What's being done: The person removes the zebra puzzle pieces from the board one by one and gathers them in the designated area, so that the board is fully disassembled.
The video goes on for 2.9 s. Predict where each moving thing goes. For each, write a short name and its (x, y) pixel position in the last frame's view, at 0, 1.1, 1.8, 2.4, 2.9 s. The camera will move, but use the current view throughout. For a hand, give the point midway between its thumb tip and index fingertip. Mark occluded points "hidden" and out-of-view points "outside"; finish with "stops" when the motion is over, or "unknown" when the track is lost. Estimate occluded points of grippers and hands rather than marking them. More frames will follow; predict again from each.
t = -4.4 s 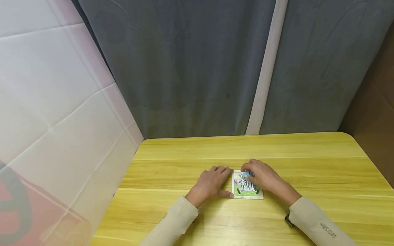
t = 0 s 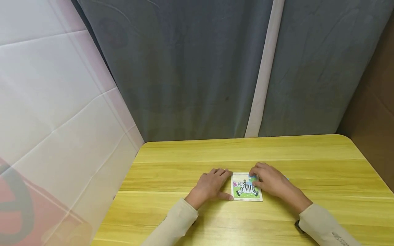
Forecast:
right hand: (242, 180) (242, 180) (243, 177) (248, 174) unknown

